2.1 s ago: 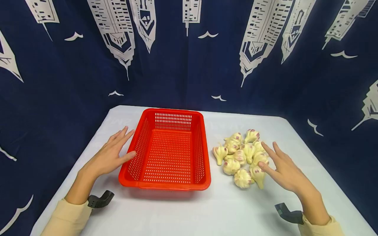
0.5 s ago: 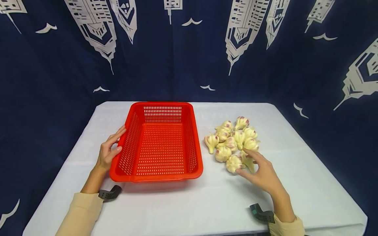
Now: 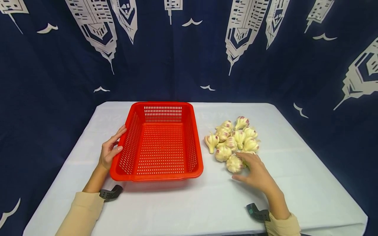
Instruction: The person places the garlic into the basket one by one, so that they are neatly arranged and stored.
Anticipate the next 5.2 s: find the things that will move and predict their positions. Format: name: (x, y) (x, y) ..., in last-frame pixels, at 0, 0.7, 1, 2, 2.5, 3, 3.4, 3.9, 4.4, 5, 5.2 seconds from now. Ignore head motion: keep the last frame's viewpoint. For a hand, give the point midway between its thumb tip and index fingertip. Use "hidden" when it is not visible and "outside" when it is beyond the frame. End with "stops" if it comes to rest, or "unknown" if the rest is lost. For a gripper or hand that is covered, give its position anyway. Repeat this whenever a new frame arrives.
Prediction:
white garlic bulb: (234, 164) (234, 166) (234, 167) (236, 159) (231, 153) (225, 144) (219, 138) (213, 130) (204, 120) (195, 113) (191, 110)
right hand: (239, 165) (239, 165) (238, 167) (238, 159) (233, 155) (229, 146) (221, 140) (215, 131) (206, 121) (199, 116) (194, 113)

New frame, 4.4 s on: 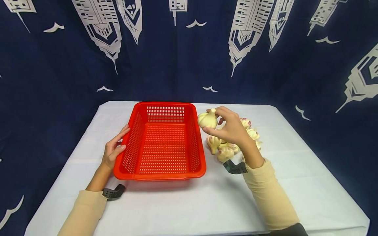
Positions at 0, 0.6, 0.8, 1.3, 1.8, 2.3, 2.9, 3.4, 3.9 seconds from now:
white garlic bulb: (207, 121) (199, 113) (194, 110) (182, 105) (169, 100) (162, 101) (154, 107) (151, 112) (151, 115)
right hand: (210, 122) (202, 117) (197, 113) (185, 109) (172, 105) (164, 103) (156, 108) (154, 113) (155, 116)

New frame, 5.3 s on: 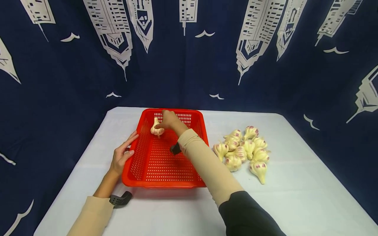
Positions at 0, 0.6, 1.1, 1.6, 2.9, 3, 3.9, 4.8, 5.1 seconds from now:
white garlic bulb: (233, 163) (233, 163) (233, 163) (233, 163) (232, 167) (233, 166) (237, 169) (237, 160) (235, 156)
right hand: (163, 121) (175, 114) (210, 123) (236, 142) (234, 163) (234, 163) (238, 164) (240, 160) (239, 156)

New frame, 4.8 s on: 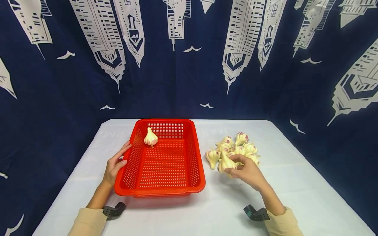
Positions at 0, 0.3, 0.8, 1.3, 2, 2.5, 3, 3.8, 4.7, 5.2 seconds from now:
white garlic bulb: (226, 165) (224, 160) (219, 153) (213, 147) (207, 139) (197, 135) (191, 132) (175, 126) (166, 124) (160, 124)
right hand: (231, 165) (229, 161) (224, 153) (217, 146) (212, 140) (203, 136) (197, 133) (180, 127) (170, 125) (165, 124)

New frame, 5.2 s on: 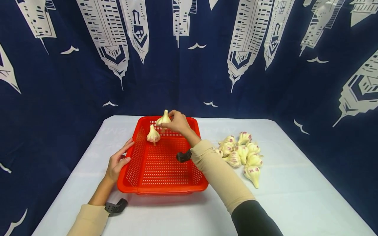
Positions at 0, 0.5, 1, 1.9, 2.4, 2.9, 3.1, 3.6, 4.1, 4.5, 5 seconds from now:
white garlic bulb: (164, 121) (164, 130) (165, 135) (164, 137) stops
right hand: (168, 122) (169, 130) (170, 136) (170, 138) (172, 127) (171, 122) (172, 121) (179, 118) (187, 124) (198, 128) (210, 133)

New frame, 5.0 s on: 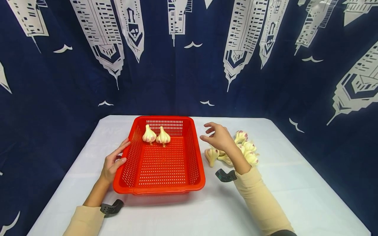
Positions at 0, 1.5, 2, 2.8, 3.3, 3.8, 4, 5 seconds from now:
white garlic bulb: (211, 155) (209, 155) (209, 155) (214, 143) (213, 139) (210, 136) (207, 133) (194, 127)
right hand: (206, 132) (212, 150) (212, 150) (214, 141) (214, 137) (210, 133) (208, 130) (198, 126)

